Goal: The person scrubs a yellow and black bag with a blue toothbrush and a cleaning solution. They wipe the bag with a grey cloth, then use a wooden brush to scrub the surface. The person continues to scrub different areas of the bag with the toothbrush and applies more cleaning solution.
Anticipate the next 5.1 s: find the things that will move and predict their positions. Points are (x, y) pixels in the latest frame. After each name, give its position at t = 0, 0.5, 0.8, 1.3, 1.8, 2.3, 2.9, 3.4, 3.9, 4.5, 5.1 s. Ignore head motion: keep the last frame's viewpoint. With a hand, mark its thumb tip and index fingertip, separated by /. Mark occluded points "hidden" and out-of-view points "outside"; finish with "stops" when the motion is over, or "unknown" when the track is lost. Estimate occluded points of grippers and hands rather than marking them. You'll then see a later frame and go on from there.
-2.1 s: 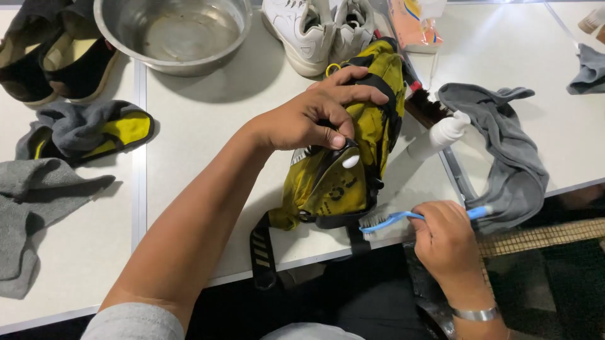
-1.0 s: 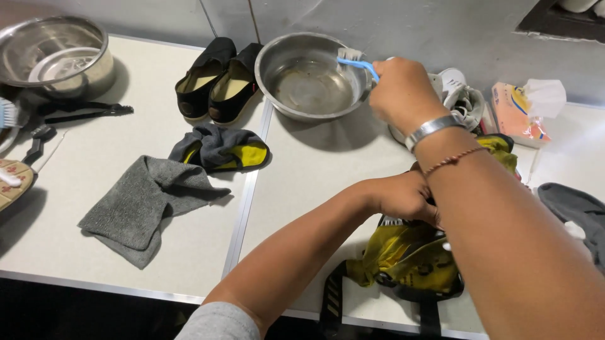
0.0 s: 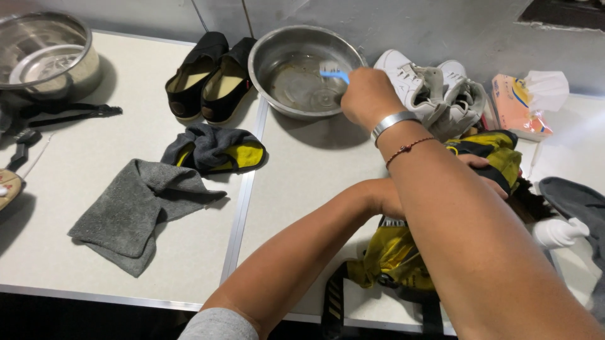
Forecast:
blue toothbrush: (350, 78) (598, 141) (521, 289) (511, 282) (508, 278) (509, 289) (487, 306) (475, 302) (478, 294) (472, 305) (466, 307)
yellow and black bag: (440, 215) (449, 217) (448, 222) (447, 220) (448, 218) (450, 221) (454, 220) (454, 218) (451, 218) (452, 216) (457, 219)
left hand: (449, 208)/(467, 188) (451, 230)/(447, 231) (451, 231)/(446, 233) (453, 233)/(444, 233) (452, 229)/(445, 232) (454, 232)/(445, 234) (452, 235)/(446, 237) (445, 235)/(439, 234) (442, 236)/(439, 233) (443, 239)/(440, 234) (451, 241)/(443, 234)
right hand: (358, 87)/(360, 95) outside/(570, 149) (534, 296)/(538, 325) (509, 284)/(518, 299) (511, 281)/(524, 306) (506, 293)/(518, 313) (476, 309)/(501, 324) (456, 303)/(486, 321) (459, 289)/(482, 313) (447, 300)/(479, 322) (444, 304)/(476, 325)

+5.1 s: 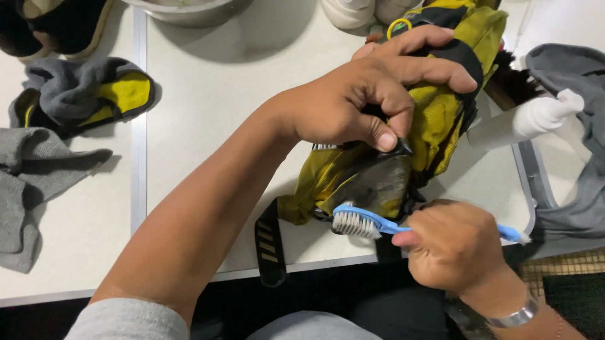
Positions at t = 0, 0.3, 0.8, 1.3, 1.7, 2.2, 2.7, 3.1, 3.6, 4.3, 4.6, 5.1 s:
blue toothbrush: (421, 229) (428, 227) (436, 224) (449, 209) (431, 223) (427, 228) (462, 207) (435, 221) (445, 214) (441, 219) (462, 220) (483, 210)
yellow and black bag: (399, 123) (399, 125) (403, 123) (402, 120) (401, 119) (401, 119) (402, 123) (402, 122) (402, 123) (404, 131) (403, 140) (410, 135)
left hand: (394, 154)/(382, 147) (399, 156)/(383, 153) (396, 154)/(384, 148) (391, 151)/(382, 148) (390, 151)/(380, 147) (392, 151)/(380, 146) (393, 154)/(387, 148) (396, 153)/(384, 147) (397, 147)/(382, 142) (404, 146)/(394, 137) (397, 140)/(394, 134) (400, 146)/(390, 146)
right hand: (393, 231)/(433, 247) (392, 227)/(437, 247) (397, 225)/(441, 242) (432, 208)/(459, 228) (406, 224)/(437, 240) (394, 230)/(436, 243) (444, 209)/(471, 231) (408, 219)/(453, 240) (439, 219)/(456, 231) (437, 224)/(455, 238) (449, 226)/(468, 242) (472, 216)/(490, 230)

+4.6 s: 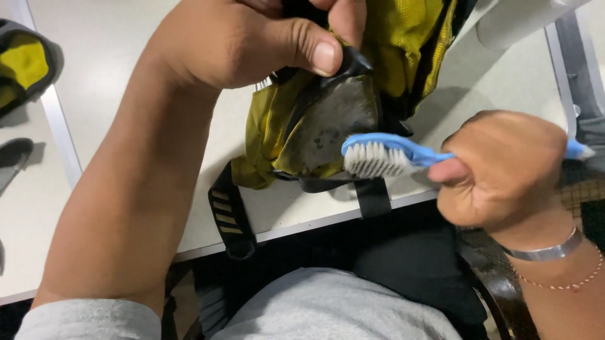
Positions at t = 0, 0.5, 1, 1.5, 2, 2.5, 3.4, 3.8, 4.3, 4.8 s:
blue toothbrush: (458, 158) (485, 141) (491, 129) (509, 126) (477, 149) (457, 158) (443, 129) (412, 165) (476, 118) (497, 111)
yellow and black bag: (354, 57) (357, 46) (363, 31) (370, 31) (347, 38) (342, 45) (332, 46) (338, 40) (336, 42) (331, 51)
left hand: (341, 58)/(344, 51) (341, 66)/(336, 69) (353, 66)/(331, 66) (367, 73)/(364, 68) (362, 65)/(363, 63) (363, 46)/(333, 70) (366, 42)/(334, 68) (365, 42)/(338, 64) (369, 41)/(343, 64) (368, 45)/(341, 71)
right hand: (436, 170)/(470, 183) (466, 153)/(498, 164) (482, 137)/(501, 146) (469, 148)/(509, 134) (420, 165)/(479, 159) (418, 168)/(480, 168) (438, 124)/(431, 150) (394, 163)/(417, 192) (473, 104)/(487, 153) (488, 92)/(519, 141)

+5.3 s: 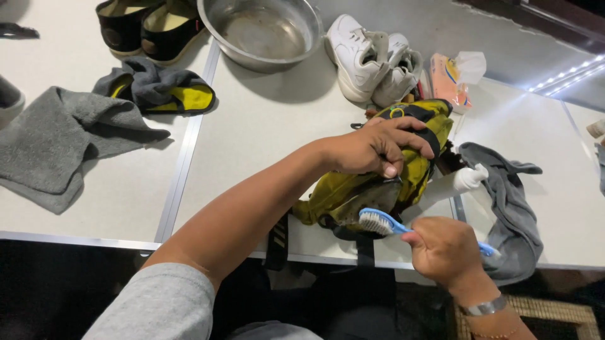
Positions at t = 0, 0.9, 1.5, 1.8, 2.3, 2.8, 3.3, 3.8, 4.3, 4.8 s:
blue toothbrush: (421, 234) (453, 208) (419, 246) (428, 229) (402, 252) (415, 228) (396, 241) (432, 224) (397, 244) (437, 247)
right hand: (404, 234)/(428, 249) (455, 205)/(448, 221) (402, 245)/(422, 257) (416, 224)/(432, 251) (386, 250)/(409, 265) (406, 222)/(417, 250) (373, 245)/(396, 255) (424, 217)/(441, 249) (381, 242)/(400, 261) (442, 246)/(433, 261)

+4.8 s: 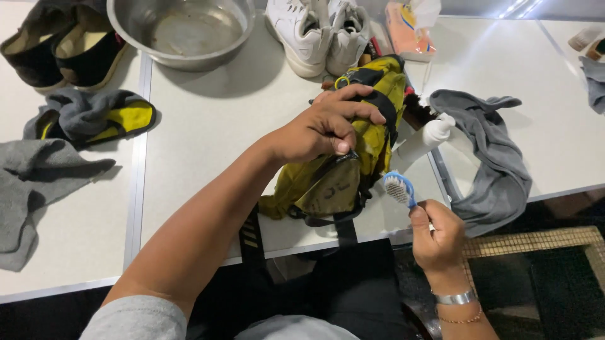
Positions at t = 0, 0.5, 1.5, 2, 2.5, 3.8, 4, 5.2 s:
blue toothbrush: (416, 208) (412, 217) (396, 202) (409, 200) (409, 203) (427, 192) (415, 200) (375, 227)
right hand: (420, 206)/(415, 223) (406, 214)/(404, 222) (383, 202)/(387, 209) (397, 195)/(402, 203) (396, 200)/(402, 211) (413, 184)/(416, 204) (392, 193)/(400, 215) (342, 230)/(363, 246)

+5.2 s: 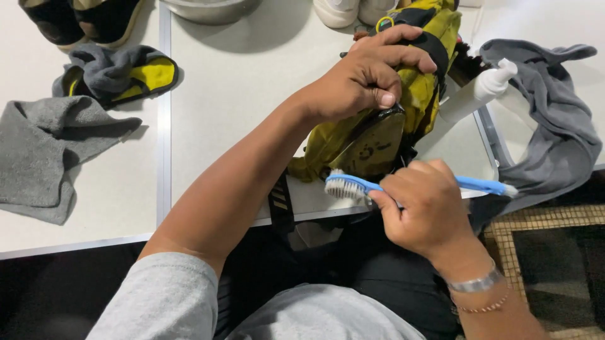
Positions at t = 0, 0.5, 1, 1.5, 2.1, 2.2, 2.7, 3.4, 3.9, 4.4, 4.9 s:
blue toothbrush: (414, 189) (430, 165) (414, 171) (430, 166) (434, 142) (430, 145) (421, 168) (416, 159) (428, 143) (444, 145) (434, 175)
right hand: (377, 192)/(401, 209) (411, 147)/(423, 187) (392, 164)/(399, 191) (408, 153)/(419, 183) (422, 130)/(425, 155) (421, 134)/(424, 159) (415, 162)/(427, 190) (408, 155)/(420, 181) (432, 141)/(430, 168) (428, 137)/(442, 172) (407, 170)/(439, 191)

